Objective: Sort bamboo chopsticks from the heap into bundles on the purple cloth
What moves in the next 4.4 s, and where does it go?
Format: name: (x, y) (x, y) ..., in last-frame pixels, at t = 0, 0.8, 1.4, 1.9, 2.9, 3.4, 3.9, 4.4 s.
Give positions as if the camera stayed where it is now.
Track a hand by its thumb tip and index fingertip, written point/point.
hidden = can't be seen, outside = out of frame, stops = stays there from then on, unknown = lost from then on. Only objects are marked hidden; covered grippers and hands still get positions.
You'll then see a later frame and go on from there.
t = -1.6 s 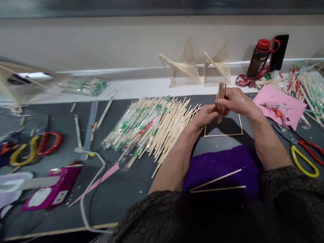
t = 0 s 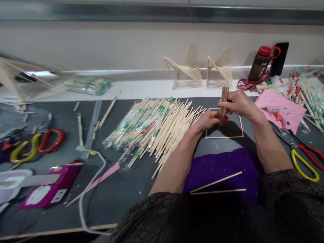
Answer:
bundle of bamboo chopsticks: (224, 105) (224, 104) (224, 104) (223, 102) (221, 103) (223, 101) (228, 95) (227, 96)
left hand: (225, 121)/(227, 120) (225, 120)/(228, 119) (224, 119)/(227, 118) (224, 117)/(226, 116) (227, 117)/(227, 119) (227, 118)/(228, 116) (205, 110)/(207, 106) (195, 138)/(197, 128)
right hand: (219, 105)/(220, 109) (219, 104)/(221, 107) (220, 102)/(223, 105) (218, 102)/(220, 106) (220, 106)/(223, 108) (220, 105)/(221, 107) (223, 101)/(226, 103) (222, 101)/(225, 103)

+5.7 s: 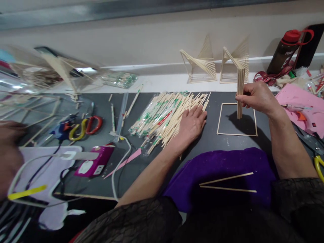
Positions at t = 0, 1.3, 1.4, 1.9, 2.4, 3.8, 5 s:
bundle of bamboo chopsticks: (240, 94) (240, 94) (239, 95) (239, 95) (239, 94) (236, 97) (234, 99)
left hand: (205, 121)/(207, 114) (204, 121)/(206, 118) (201, 121)/(205, 118) (196, 123)/(202, 119) (188, 161)/(188, 144) (163, 162)/(161, 158) (199, 120)/(199, 119)
right hand: (234, 98)/(239, 102) (235, 98)/(238, 103) (234, 98)/(238, 102) (236, 99)/(238, 103) (234, 100)/(237, 104) (232, 102)/(236, 106) (231, 103)/(234, 107)

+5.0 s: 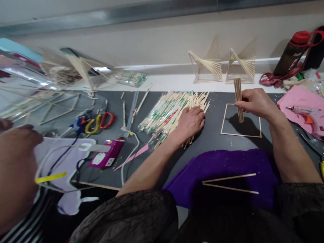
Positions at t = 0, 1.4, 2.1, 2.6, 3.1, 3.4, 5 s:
bundle of bamboo chopsticks: (239, 100) (239, 97) (249, 81) (270, 70) (252, 84) (253, 85) (252, 83)
heap of unwrapped bamboo chopsticks: (190, 116) (201, 120) (213, 106) (213, 106) (197, 116) (197, 118) (182, 118)
left hand: (203, 119)/(204, 119) (212, 94)/(208, 97) (275, 78)/(280, 68) (220, 132)/(222, 132) (211, 125)/(211, 126) (219, 114)/(222, 110) (207, 108)/(206, 108)
right hand: (236, 104)/(239, 107) (237, 100)/(241, 104) (249, 93)/(248, 98) (259, 89)/(262, 93) (247, 97)/(246, 100) (248, 96)/(247, 101) (247, 87)/(250, 94)

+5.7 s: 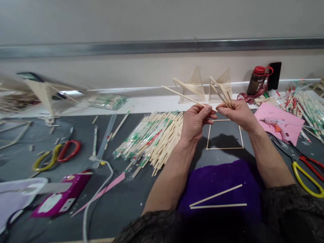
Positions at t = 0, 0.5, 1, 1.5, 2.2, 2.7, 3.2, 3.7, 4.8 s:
bundle of bamboo chopsticks: (226, 100) (221, 109) (226, 103) (232, 104) (235, 99) (236, 100) (233, 102) (234, 103) (236, 100)
single bamboo chopstick: (189, 99) (194, 92) (193, 95) (193, 111) (217, 117) (216, 115) (216, 115) (215, 115) (215, 122)
left hand: (216, 105)/(209, 109) (218, 109)/(210, 115) (213, 108)/(210, 110) (216, 109)/(215, 106) (221, 115)/(223, 121) (219, 114)/(222, 116) (218, 114)/(220, 117) (220, 112)/(222, 121) (222, 112)/(225, 119)
right hand: (219, 110)/(222, 114) (219, 117)/(226, 121) (217, 114)/(220, 119) (218, 109)/(222, 112) (226, 109)/(225, 110) (224, 106)/(221, 104) (223, 106)/(219, 104) (221, 104)/(220, 104) (221, 103)/(219, 105)

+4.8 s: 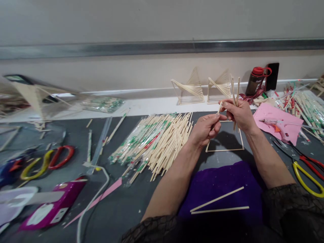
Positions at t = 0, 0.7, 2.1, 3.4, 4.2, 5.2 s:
bundle of bamboo chopsticks: (236, 101) (229, 99) (238, 102) (276, 78) (234, 113) (205, 111)
pair of bamboo chopsticks: (219, 205) (219, 205) (219, 205) (219, 205) (219, 205) (216, 213)
left hand: (223, 113)/(225, 121) (227, 114)/(225, 121) (225, 115)/(224, 122) (177, 130)/(176, 127) (234, 129)/(237, 130) (210, 110)/(211, 115)
right hand: (221, 105)/(219, 106) (223, 107)/(220, 111) (224, 108)/(227, 110) (264, 86)/(262, 89) (220, 112)/(211, 115) (229, 205)/(224, 207)

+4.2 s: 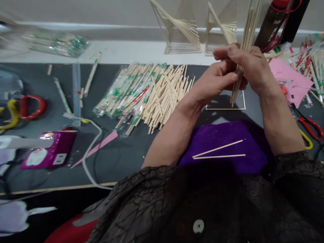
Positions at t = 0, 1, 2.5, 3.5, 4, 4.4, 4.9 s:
bundle of bamboo chopsticks: (244, 53) (203, 49) (189, 71) (191, 69) stops
pair of bamboo chopsticks: (219, 153) (213, 159) (211, 59) stops
left hand: (240, 78)/(244, 78) (210, 50)/(212, 56) (207, 65)/(202, 75) (210, 67)/(203, 77) (211, 71)/(201, 78) stops
right hand: (224, 51)/(212, 56) (224, 154)/(220, 155) (220, 59)/(218, 62) (221, 57)/(218, 59) (216, 64)/(214, 65) (214, 64)/(212, 66) (217, 63)/(215, 66)

